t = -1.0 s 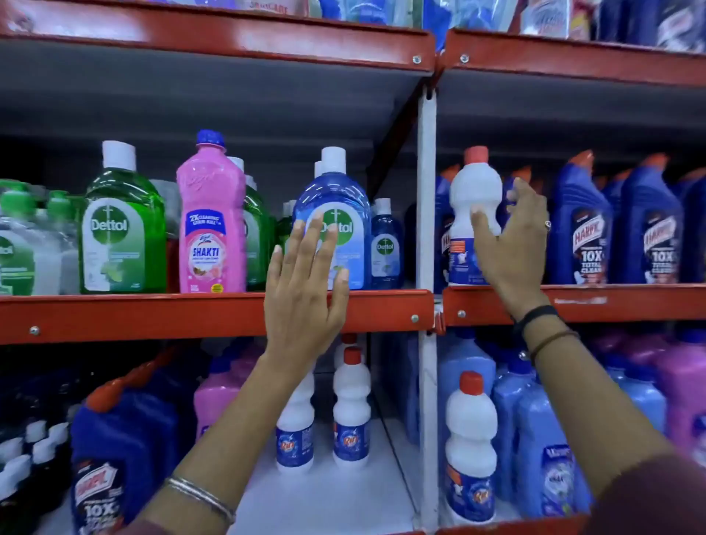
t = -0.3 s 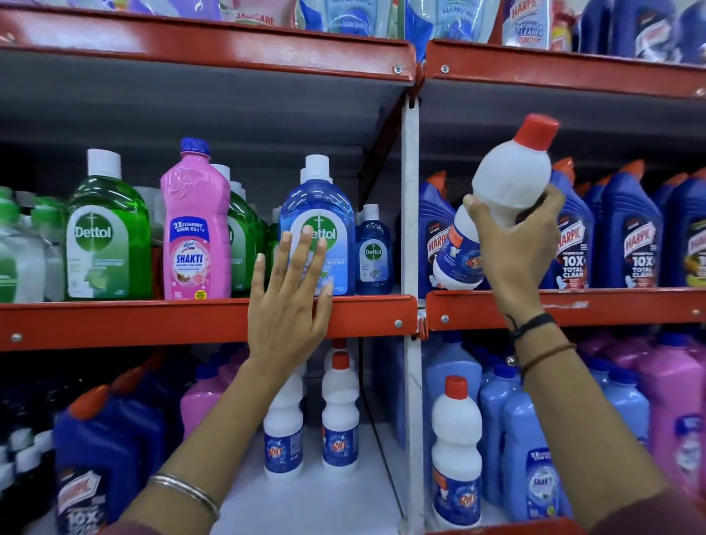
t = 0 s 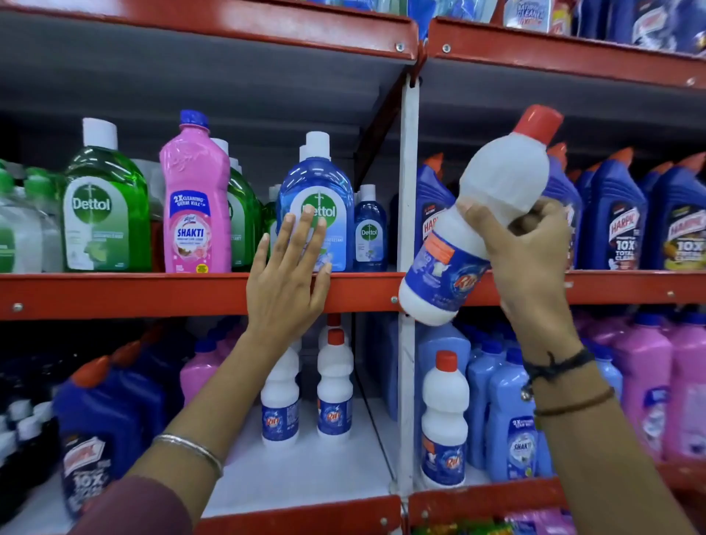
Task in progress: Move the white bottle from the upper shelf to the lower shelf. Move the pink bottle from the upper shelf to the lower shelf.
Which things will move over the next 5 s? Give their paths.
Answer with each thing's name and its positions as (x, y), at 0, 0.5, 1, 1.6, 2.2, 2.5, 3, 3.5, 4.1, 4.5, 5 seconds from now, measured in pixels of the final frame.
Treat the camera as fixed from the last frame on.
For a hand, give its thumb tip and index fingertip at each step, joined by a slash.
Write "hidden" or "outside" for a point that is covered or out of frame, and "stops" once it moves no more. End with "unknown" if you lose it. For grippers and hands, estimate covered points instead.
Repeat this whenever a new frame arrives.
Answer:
white bottle with red cap: (481, 216) (359, 380) (340, 411) stops
white bottle with red cap: (445, 420) (445, 420) (445, 420) (445, 420) (444, 418) (432, 396) (258, 417) (257, 422) (250, 425) stops
pink Shakti bottle with blue cap: (195, 195) (195, 195) (195, 195) (195, 195) (195, 195) (195, 195) (195, 195) (195, 195) (195, 195) (193, 194) (199, 148)
left hand: (322, 262)/(317, 218) (314, 267)/(310, 224) (315, 266)/(311, 225) (314, 267)/(311, 225) (313, 266)/(310, 224) (272, 277)/(264, 233) (192, 276)/(178, 231) (193, 277)/(180, 232) (149, 274)/(139, 227) (133, 274)/(123, 229) (134, 276)/(125, 232)
right hand: (463, 199)/(502, 194) (338, 382)/(378, 355) (318, 411)/(357, 389) (390, 394)/(418, 383) (421, 415)/(463, 389) (407, 397)/(459, 364) (234, 415)/(286, 377) (238, 413)/(287, 389) (205, 350)/(267, 320) (172, 211)/(218, 195) (163, 172)/(220, 154)

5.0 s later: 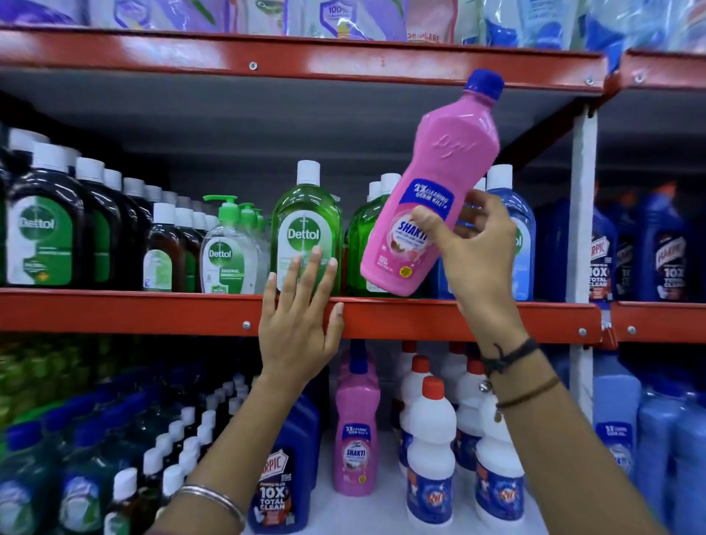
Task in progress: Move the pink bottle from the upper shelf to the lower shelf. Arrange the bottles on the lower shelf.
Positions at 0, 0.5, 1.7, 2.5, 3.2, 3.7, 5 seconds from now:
white bottle with red cap: (431, 451) (431, 451) (431, 451) (431, 451) (431, 451) (432, 448) (449, 450)
pink Shakti bottle with blue cap: (434, 185) (415, 348) (358, 448) stops
left hand: (336, 300)/(327, 260) (328, 307)/(323, 268) (324, 325)/(323, 287) (338, 474)/(339, 432) (408, 493)/(413, 457) (401, 465)/(412, 444) (495, 462)/(499, 445)
right hand: (413, 208)/(450, 191) (410, 377)/(432, 339) (358, 469)/(367, 439) (403, 470)/(379, 455) (488, 473)/(462, 449) (478, 471)/(451, 457) (558, 468)/(523, 453)

